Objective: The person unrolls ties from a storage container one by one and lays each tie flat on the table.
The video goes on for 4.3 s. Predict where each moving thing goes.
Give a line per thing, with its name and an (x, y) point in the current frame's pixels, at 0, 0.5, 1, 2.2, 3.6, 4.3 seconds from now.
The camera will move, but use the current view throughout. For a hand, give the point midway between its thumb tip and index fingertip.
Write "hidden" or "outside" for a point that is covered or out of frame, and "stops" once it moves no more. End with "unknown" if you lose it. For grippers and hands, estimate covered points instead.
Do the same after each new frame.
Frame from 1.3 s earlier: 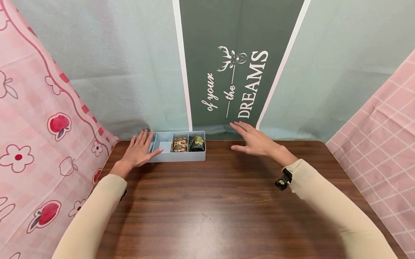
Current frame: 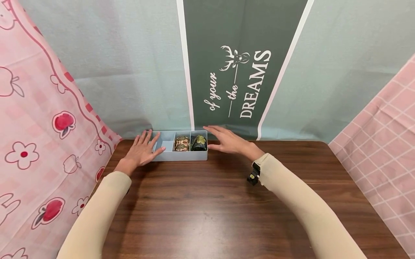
navy tie with green floral pattern: (200, 143) (200, 143) (200, 143) (198, 144) (209, 140) (223, 150)
right hand: (209, 137) (201, 139) (200, 142) (199, 142) (213, 135) (228, 147)

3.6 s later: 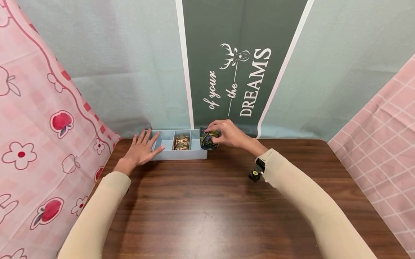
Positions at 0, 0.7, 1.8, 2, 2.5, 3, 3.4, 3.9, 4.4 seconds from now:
navy tie with green floral pattern: (209, 140) (223, 149) (249, 164) (254, 167) (257, 170) (259, 174) stops
right hand: (212, 135) (227, 146) (255, 162) (260, 164) (263, 169) (265, 171) stops

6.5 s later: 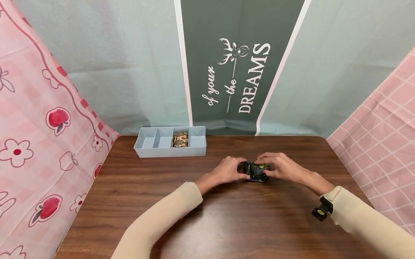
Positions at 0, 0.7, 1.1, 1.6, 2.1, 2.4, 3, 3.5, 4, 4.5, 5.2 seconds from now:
navy tie with green floral pattern: (255, 171) (257, 172) (258, 172) (260, 173) (262, 173) (263, 173) (263, 173) (261, 173) (261, 173) (264, 173) (266, 173)
left hand: (253, 169) (252, 175) (252, 178) (254, 179) (253, 180) (252, 180) (249, 180) (244, 181) (244, 179) (257, 177) (260, 180)
right hand: (265, 169) (269, 170) (270, 170) (267, 170) (271, 170) (276, 170) (278, 170) (280, 170) (284, 170) (280, 171) (278, 170)

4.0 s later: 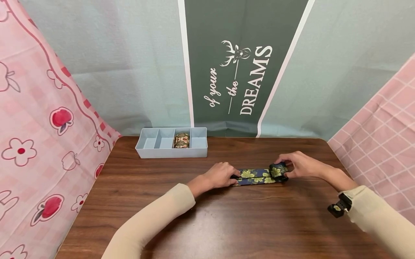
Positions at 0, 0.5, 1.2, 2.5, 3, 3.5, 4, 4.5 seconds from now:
left hand: (245, 181) (258, 178) (262, 181) (254, 182) (248, 182) (245, 182) (243, 182) (249, 180)

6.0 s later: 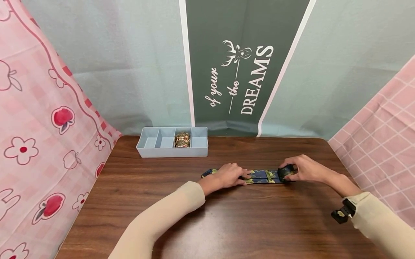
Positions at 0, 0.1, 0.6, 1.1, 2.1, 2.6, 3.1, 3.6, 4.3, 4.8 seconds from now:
navy tie with green floral pattern: (259, 176) (258, 176) (255, 177) (252, 177) (261, 178) (261, 178) (259, 179) (257, 179) (253, 179) (248, 180)
left hand: (255, 182) (254, 182) (248, 183) (243, 183) (263, 178) (263, 180) (261, 181) (258, 182) (253, 183) (248, 183)

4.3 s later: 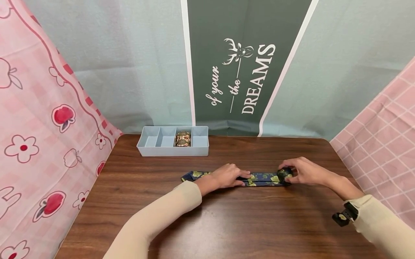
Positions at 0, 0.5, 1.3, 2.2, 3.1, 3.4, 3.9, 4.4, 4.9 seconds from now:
navy tie with green floral pattern: (254, 179) (249, 179) (255, 179) (264, 180) (259, 180) (256, 180) (251, 180) (247, 180) (247, 181)
left hand: (254, 183) (249, 183) (257, 182) (267, 185) (261, 186) (258, 186) (252, 186) stops
right hand: (287, 177) (291, 177) (292, 178) (292, 177) (292, 179) (291, 179) (292, 180) stops

